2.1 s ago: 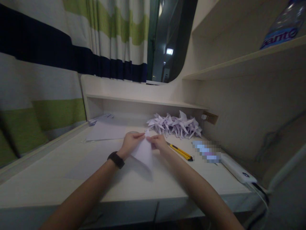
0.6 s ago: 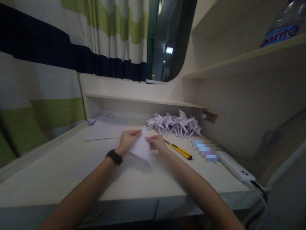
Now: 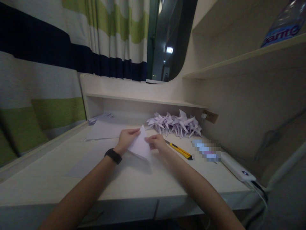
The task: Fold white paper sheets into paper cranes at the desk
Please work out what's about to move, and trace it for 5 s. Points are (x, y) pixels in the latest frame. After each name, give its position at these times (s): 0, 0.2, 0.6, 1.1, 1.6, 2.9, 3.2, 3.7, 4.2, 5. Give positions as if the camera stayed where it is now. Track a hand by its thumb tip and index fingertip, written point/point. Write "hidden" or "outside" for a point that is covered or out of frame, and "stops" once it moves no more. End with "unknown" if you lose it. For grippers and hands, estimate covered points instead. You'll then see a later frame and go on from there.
white folded paper triangle: (142, 146) (142, 144) (146, 141) (146, 141) (142, 146) (141, 145) (140, 146) (140, 145) stops
left hand: (141, 132)/(140, 130) (143, 132)/(142, 130) (146, 139)/(145, 139) (146, 137)/(145, 137) (145, 136)/(145, 140) (145, 136)/(143, 139) (145, 137)/(143, 139) (144, 136)/(142, 138) stops
right hand: (144, 139)/(146, 142) (145, 137)/(148, 141) (148, 135)/(151, 138) (148, 136)/(151, 139) (146, 140)/(149, 142) (144, 141)/(147, 145) stops

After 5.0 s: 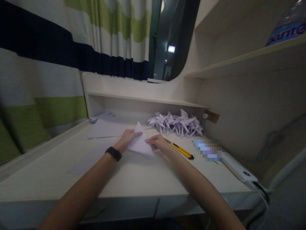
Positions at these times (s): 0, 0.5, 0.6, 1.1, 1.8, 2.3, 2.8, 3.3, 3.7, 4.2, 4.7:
white folded paper triangle: (140, 142) (139, 141) (139, 141) (138, 141) (138, 141) (137, 139) (136, 138) (135, 137) (135, 136) stops
left hand: (144, 134)/(142, 136) (143, 133)/(141, 135) (143, 133)/(141, 135) (142, 133)/(140, 135) (142, 133)/(140, 135) (141, 131)/(140, 134) (139, 130)/(138, 132) (138, 130)/(136, 132) (138, 129)/(135, 131) (136, 128)/(133, 131) (136, 128)/(133, 130)

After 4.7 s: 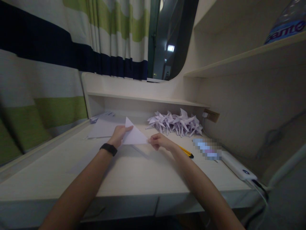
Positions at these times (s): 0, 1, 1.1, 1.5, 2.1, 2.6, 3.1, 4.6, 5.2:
white folded paper triangle: (133, 134) (134, 133) (133, 132) (136, 131) (139, 132) (143, 133) (148, 148) (158, 147) (158, 149)
yellow utility knife: (184, 151) (184, 151) (184, 151) (184, 151) (184, 151) (184, 151) (184, 151) (165, 146) (167, 147)
left hand: (136, 128)/(133, 129) (135, 125)/(133, 128) (133, 124)/(131, 127) (135, 125)/(135, 128) (141, 135)/(141, 132) (139, 129)/(140, 129) (144, 146)/(144, 147) (148, 152)/(153, 137) (152, 148)/(148, 151)
right hand: (147, 141)/(153, 145) (148, 138)/(150, 141) (150, 138)/(151, 140) (149, 135)/(149, 135) (155, 131)/(153, 133) (154, 137)/(154, 134) (161, 136)/(161, 135) (173, 147)/(171, 146) (171, 148)/(169, 146)

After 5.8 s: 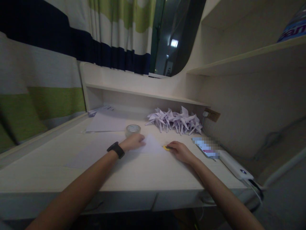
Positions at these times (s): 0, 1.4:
yellow utility knife: (168, 149) (177, 145)
right hand: (171, 150)/(166, 147) (182, 148)/(176, 145)

